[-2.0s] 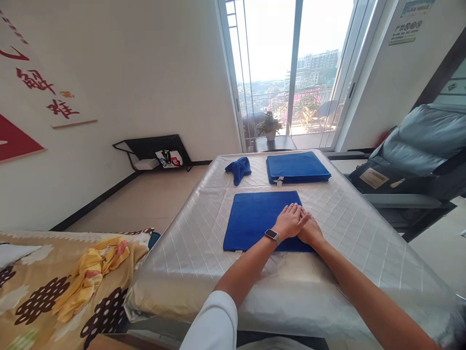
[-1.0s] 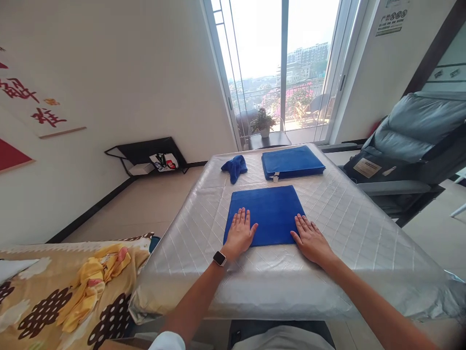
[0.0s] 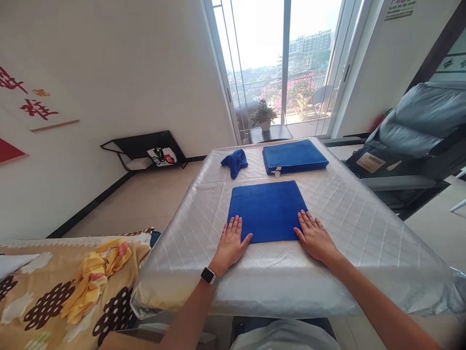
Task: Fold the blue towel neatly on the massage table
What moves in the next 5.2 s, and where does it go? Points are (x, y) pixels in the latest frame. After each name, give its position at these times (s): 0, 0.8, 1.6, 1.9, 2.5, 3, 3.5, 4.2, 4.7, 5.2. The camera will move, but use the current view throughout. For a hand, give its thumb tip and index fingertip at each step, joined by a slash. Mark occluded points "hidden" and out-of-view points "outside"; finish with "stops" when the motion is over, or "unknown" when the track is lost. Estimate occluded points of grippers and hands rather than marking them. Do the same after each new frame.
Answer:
left hand: (251, 235)/(242, 218) (252, 228)/(240, 214) (266, 203)/(258, 194) (242, 200)/(234, 195) (242, 200)/(235, 195) (240, 192)/(238, 192) (298, 187)/(294, 182) (250, 191)/(242, 185) stops
right hand: (296, 228)/(298, 214) (288, 203)/(292, 193) (289, 203)/(293, 194) (289, 203)/(293, 193) (284, 189)/(288, 182) (286, 188)/(289, 181) (289, 193)/(289, 183) (286, 188)/(290, 181) (290, 191)/(293, 182) (285, 190)/(289, 182)

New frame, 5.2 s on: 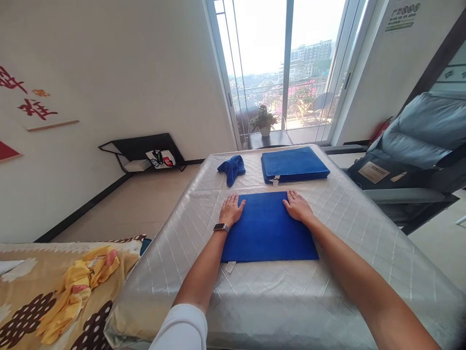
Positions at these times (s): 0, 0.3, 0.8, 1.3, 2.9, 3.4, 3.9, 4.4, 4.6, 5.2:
left hand: (245, 201)/(239, 195) (252, 198)/(240, 191) (292, 201)/(286, 194) (242, 200)/(235, 194) (229, 199)/(228, 200) (229, 197)/(230, 196) (231, 195)/(230, 194) (230, 192)/(231, 192) (230, 193)/(231, 192) (295, 196)/(293, 192)
right hand: (284, 200)/(287, 192) (284, 200)/(287, 191) (287, 201)/(288, 192) (285, 199)/(288, 191) (294, 190)/(295, 192) (292, 191)/(294, 192) (293, 188)/(292, 187) (289, 189)/(286, 184) (281, 198)/(283, 189) (284, 200)/(285, 189)

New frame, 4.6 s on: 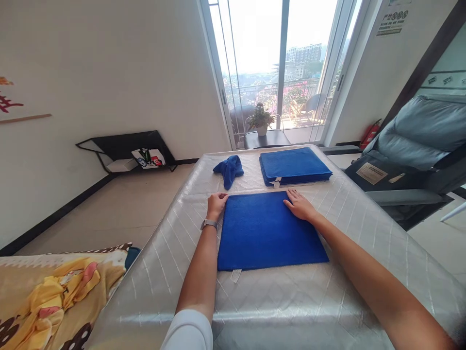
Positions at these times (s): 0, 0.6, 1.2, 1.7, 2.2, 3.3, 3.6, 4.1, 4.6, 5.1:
left hand: (228, 196)/(229, 195) (300, 200)/(297, 195) (246, 200)/(238, 194) (247, 200)/(237, 193) (299, 199)/(295, 193) (244, 202)/(235, 195) (294, 205)/(285, 195) (273, 214)/(264, 204) (246, 218)/(236, 209) (287, 225)/(278, 211)
right hand: (284, 201)/(284, 192) (287, 203)/(287, 191) (285, 200)/(288, 190) (286, 200)/(287, 191) (289, 205)/(287, 193) (287, 210)/(290, 199) (289, 213)/(290, 200) (287, 210)/(291, 199) (290, 215)/(292, 202) (291, 224)/(294, 211)

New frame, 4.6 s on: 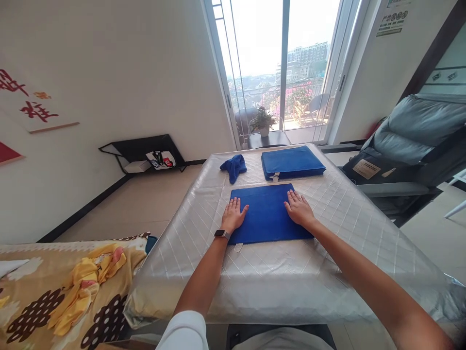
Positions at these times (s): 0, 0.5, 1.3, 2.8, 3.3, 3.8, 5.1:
left hand: (248, 206)/(239, 199) (281, 209)/(275, 199) (249, 221)/(241, 210) (256, 246)/(253, 227) (239, 242)/(235, 226) (240, 242)/(235, 228) (247, 217)/(237, 207)
right hand: (285, 203)/(288, 193) (286, 210)/(289, 200) (286, 210)/(288, 199) (292, 231)/(294, 217) (293, 231)/(294, 217) (287, 210)/(290, 200) (289, 211)/(291, 201)

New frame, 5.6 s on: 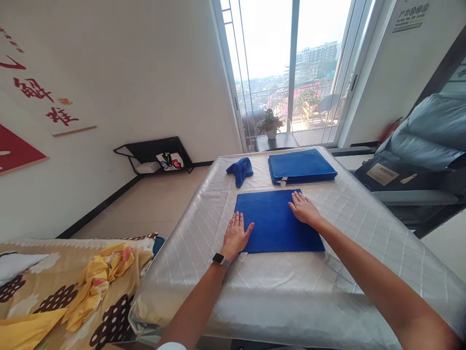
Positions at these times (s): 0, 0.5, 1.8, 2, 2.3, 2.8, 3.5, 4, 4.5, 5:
left hand: (254, 223)/(242, 213) (296, 205)/(290, 196) (262, 198)/(251, 192) (301, 196)/(294, 189) (292, 197)/(285, 191) (253, 197)/(246, 192) (263, 196)/(253, 187) (287, 202)/(282, 194) (252, 202)/(243, 196) (251, 202)/(242, 196)

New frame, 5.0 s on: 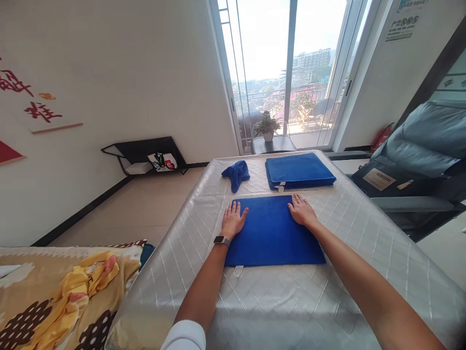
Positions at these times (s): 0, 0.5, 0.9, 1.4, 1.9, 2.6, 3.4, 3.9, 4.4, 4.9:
left hand: (247, 210)/(238, 203) (251, 205)/(240, 199) (300, 203)/(295, 197) (249, 204)/(240, 198) (248, 202)/(237, 198) (263, 212)/(255, 204) (299, 218)/(291, 207) (258, 226)/(248, 216) (289, 236)/(280, 220) (257, 248)/(249, 231)
right hand: (289, 204)/(293, 196) (289, 204)/(293, 196) (292, 208)/(292, 197) (289, 204)/(293, 195) (288, 209)/(292, 200) (289, 208)/(292, 200) (293, 225)/(294, 211) (292, 222)/(295, 211) (299, 246)/(301, 229) (298, 245)/(300, 229)

